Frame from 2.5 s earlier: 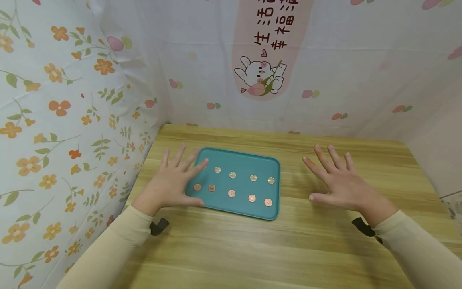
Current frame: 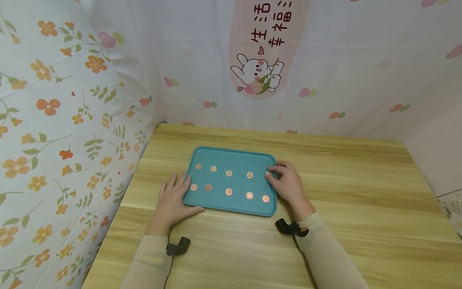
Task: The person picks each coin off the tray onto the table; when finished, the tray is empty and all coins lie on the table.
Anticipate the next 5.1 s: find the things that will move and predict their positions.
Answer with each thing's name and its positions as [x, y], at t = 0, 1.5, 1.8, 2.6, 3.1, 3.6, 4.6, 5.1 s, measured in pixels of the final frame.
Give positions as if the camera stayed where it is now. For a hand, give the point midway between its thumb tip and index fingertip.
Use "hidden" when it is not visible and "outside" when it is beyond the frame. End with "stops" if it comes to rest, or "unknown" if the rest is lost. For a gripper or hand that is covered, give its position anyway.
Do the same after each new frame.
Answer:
silver coin: [268, 175] [268, 178] [278, 171] [287, 171] [288, 170] stops
right hand: [271, 172] [271, 177] [282, 171] [290, 170] [291, 170] [292, 170] [284, 174] [263, 194]

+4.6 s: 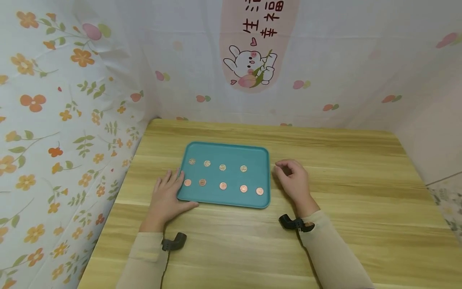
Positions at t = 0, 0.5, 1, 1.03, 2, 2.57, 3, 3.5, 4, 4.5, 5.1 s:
copper coin: [260, 191] [260, 191] [260, 190] [260, 190] [260, 190] [259, 189] [259, 191] [258, 189] [278, 186] [286, 190] [286, 191]
right hand: [278, 167] [258, 188] [260, 189] [260, 189] [261, 192] [261, 192] [262, 191] [261, 190] [280, 187] [289, 192] [288, 191]

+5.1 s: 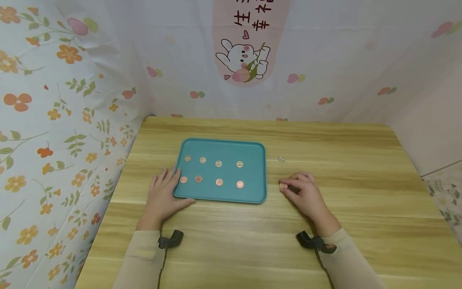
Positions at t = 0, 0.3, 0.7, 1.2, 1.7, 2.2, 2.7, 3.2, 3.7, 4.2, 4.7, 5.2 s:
silver coin: [240, 165] [240, 165] [240, 165] [240, 165] [240, 165] [240, 165] [238, 164] [239, 167] [239, 168] [235, 168] [238, 170] [262, 159]
right hand: [284, 187] [284, 187] [284, 187] [282, 187] [267, 178] [239, 172] [240, 164] [241, 166] [242, 169] [238, 169] [239, 169] [263, 159]

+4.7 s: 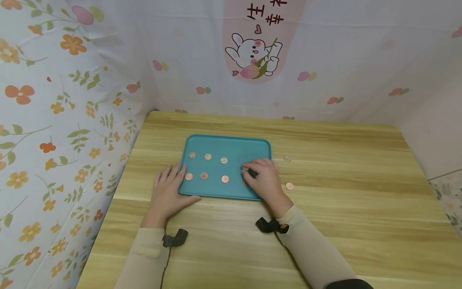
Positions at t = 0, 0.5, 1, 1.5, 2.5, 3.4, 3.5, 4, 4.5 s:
silver coin: [244, 169] [268, 158] [306, 158] [313, 160] stops
right hand: [245, 168] [270, 158] [308, 157] [318, 162] [318, 162] [316, 160] [315, 160] [288, 163] [253, 178]

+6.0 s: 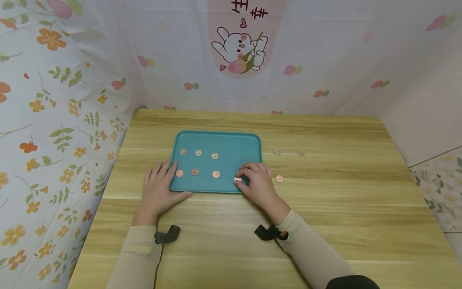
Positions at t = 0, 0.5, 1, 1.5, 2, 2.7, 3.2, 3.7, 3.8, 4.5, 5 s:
copper coin: [238, 179] [236, 181] [233, 181] [245, 178] [265, 175] [302, 174] [306, 176] stops
right hand: [238, 181] [239, 182] [235, 184] [244, 181] [266, 176] [303, 173] [307, 176] [304, 177] [305, 177] [304, 175] [276, 176]

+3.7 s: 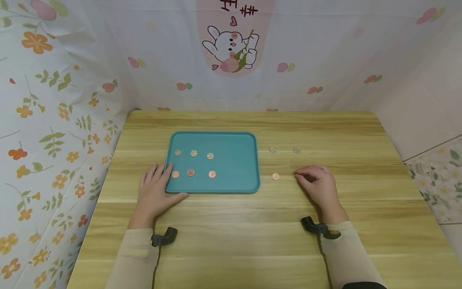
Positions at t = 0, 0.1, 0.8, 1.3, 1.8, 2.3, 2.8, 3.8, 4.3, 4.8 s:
right hand: [300, 175] [300, 174] [300, 172] [271, 174] [239, 175] [216, 177] [213, 174] [213, 177] [211, 180] [209, 181]

